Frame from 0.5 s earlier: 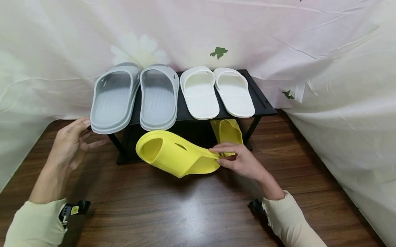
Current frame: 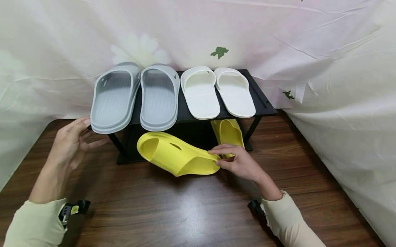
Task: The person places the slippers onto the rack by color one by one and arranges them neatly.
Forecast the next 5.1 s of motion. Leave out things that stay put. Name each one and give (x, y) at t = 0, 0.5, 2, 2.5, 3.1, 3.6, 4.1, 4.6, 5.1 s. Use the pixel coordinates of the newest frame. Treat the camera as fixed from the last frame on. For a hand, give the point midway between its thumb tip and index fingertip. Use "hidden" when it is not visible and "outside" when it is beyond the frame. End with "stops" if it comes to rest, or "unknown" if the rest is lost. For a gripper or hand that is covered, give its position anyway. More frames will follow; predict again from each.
yellow slipper: (177, 155) (180, 151) (197, 143) (199, 142) (201, 142) stops
right hand: (215, 159) (215, 158) (218, 152) (219, 151) (220, 150) stops

